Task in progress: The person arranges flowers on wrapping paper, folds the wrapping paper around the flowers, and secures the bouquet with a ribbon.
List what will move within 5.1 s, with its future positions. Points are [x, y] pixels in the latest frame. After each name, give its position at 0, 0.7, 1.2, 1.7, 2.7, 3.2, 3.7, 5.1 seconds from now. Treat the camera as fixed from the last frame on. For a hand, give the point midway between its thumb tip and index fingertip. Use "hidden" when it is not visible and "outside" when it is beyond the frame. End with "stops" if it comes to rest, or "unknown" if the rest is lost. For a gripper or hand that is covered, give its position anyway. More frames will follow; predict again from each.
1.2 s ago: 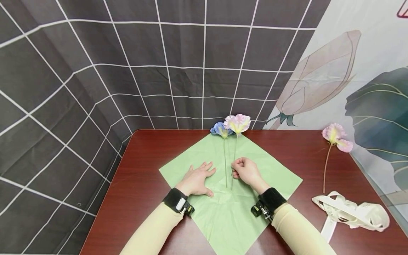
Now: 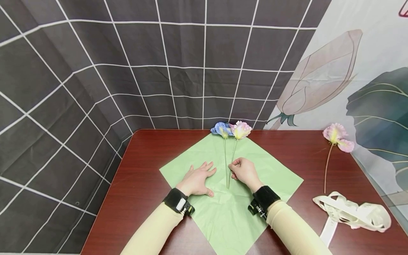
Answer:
pink artificial flower with drooping petal: [334, 140] [334, 140] [334, 140] [334, 140] [334, 140] [334, 139] [334, 139] [328, 132]
right hand: [233, 166] [234, 164] [235, 162] [240, 162] [327, 166] [333, 175] [330, 175] [297, 160]

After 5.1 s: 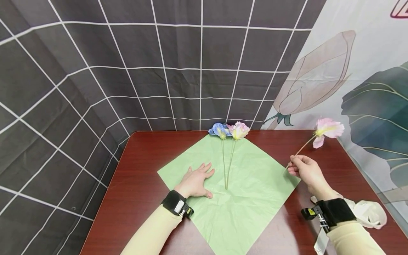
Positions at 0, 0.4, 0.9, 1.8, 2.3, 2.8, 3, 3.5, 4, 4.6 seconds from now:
pink artificial flower with drooping petal: [324, 132] [293, 120] [262, 120] [216, 125] [212, 127] [211, 129] stops
right hand: [294, 159] [277, 162] [252, 167] [220, 170] [218, 170] [220, 170] [220, 170] [223, 169] [222, 168] [236, 185]

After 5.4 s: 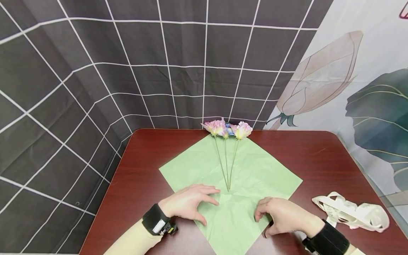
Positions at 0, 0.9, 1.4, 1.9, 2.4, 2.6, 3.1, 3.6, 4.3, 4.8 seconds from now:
green and cream wrapping paper: [230, 186] [230, 186] [230, 186] [230, 185] [230, 178] [230, 177] [230, 173] [230, 170] stops
left hand: [214, 217] [206, 225] [208, 220] [210, 207] [208, 202] [205, 197] [201, 187] [202, 176] [205, 172] [203, 172]
right hand: [265, 231] [262, 225] [261, 225] [265, 223] [265, 208] [264, 203] [271, 199] [271, 192] stops

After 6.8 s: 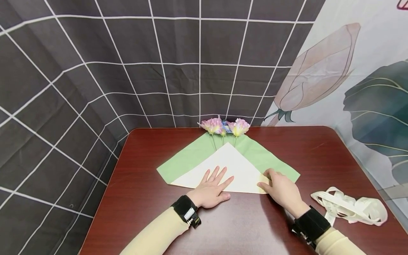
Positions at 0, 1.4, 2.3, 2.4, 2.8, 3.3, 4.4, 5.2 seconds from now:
left hand: [234, 187] [220, 188] [225, 200] [225, 199] [216, 197] unknown
right hand: [264, 180] [249, 200] [240, 202] unknown

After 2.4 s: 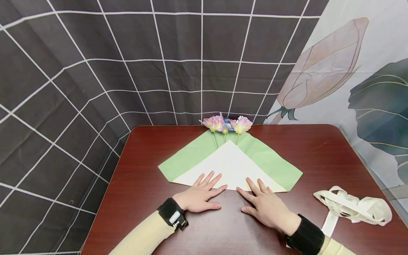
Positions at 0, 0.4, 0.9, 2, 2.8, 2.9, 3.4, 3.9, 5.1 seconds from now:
green and cream wrapping paper: [229, 165] [230, 165] [230, 165] [230, 165] [231, 165] [231, 165] [231, 165] [231, 165] [237, 161]
left hand: [226, 197] [218, 195] unknown

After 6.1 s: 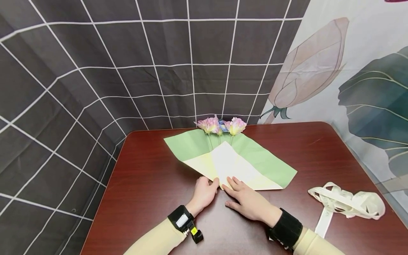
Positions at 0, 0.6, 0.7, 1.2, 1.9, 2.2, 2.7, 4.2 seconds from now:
green and cream wrapping paper: [229, 161] [239, 160] stops
left hand: [220, 186] [230, 180] [231, 179] [232, 172] [239, 173] [237, 173] [237, 170] [240, 178]

